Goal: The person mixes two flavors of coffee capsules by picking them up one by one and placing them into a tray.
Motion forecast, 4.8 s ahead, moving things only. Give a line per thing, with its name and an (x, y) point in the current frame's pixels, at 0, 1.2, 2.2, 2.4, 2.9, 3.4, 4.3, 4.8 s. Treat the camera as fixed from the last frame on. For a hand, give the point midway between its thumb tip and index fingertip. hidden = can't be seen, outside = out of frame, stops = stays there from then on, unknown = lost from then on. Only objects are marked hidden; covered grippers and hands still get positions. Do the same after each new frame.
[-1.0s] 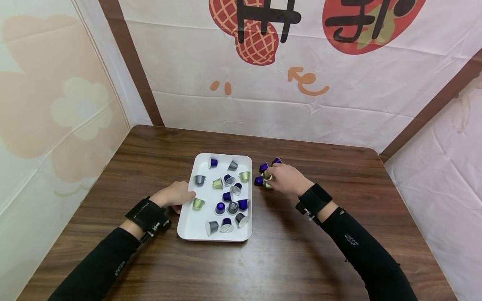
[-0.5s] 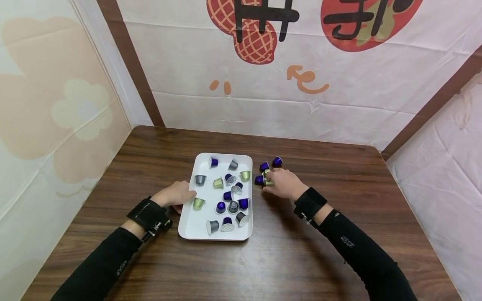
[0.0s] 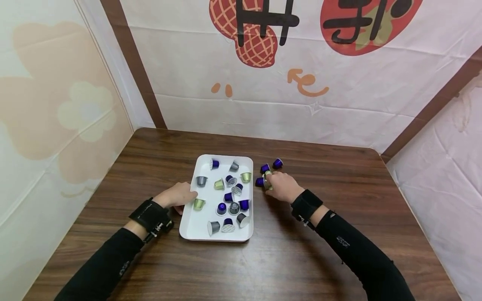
light green coffee capsule: (267, 185) (244, 180) (216, 200) stops
light green coffee capsule: (268, 174) (268, 174) (268, 174) (268, 174) (268, 177) (268, 181) (276, 180) (261, 175)
right hand: (257, 189) (230, 182) (204, 193) (215, 185) (253, 172) (258, 179) (265, 179) (249, 175)

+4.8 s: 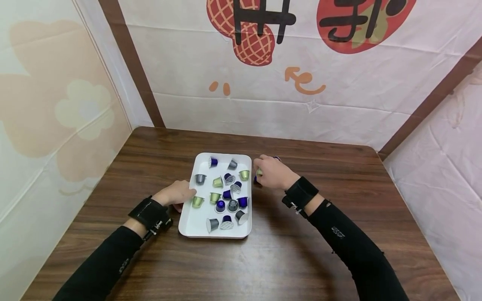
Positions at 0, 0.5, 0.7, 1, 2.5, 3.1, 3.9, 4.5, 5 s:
light green coffee capsule: (259, 172) (242, 168) (236, 168) (230, 172) stops
dark blue coffee capsule: (256, 181) (256, 181) (256, 181) (256, 181) (265, 186) (246, 189) (208, 207) (208, 213) (208, 213)
right hand: (247, 173) (229, 170) (224, 170) (227, 166) (257, 187) (234, 191) (197, 209) (212, 189) (249, 160)

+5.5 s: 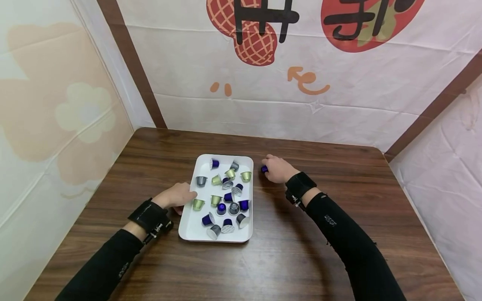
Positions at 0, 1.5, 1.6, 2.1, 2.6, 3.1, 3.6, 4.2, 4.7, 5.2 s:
dark blue coffee capsule: (264, 169) (245, 164) (241, 167) (218, 182) (211, 186) stops
dark blue coffee capsule: (279, 163) (279, 163) (279, 163) (279, 163) (279, 163) (279, 163) (278, 164) (278, 166) (279, 172) (272, 173)
right hand: (253, 168) (232, 166) (228, 168) (209, 183) (200, 185) (229, 169) (266, 161) (266, 165) (266, 172) (259, 174)

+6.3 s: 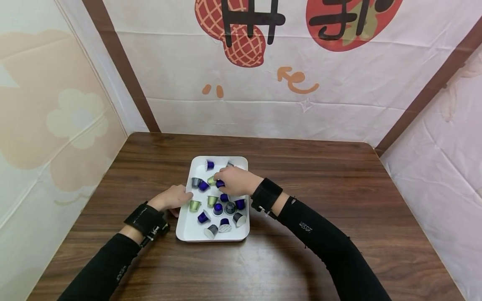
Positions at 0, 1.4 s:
right hand: (207, 185) (250, 178)

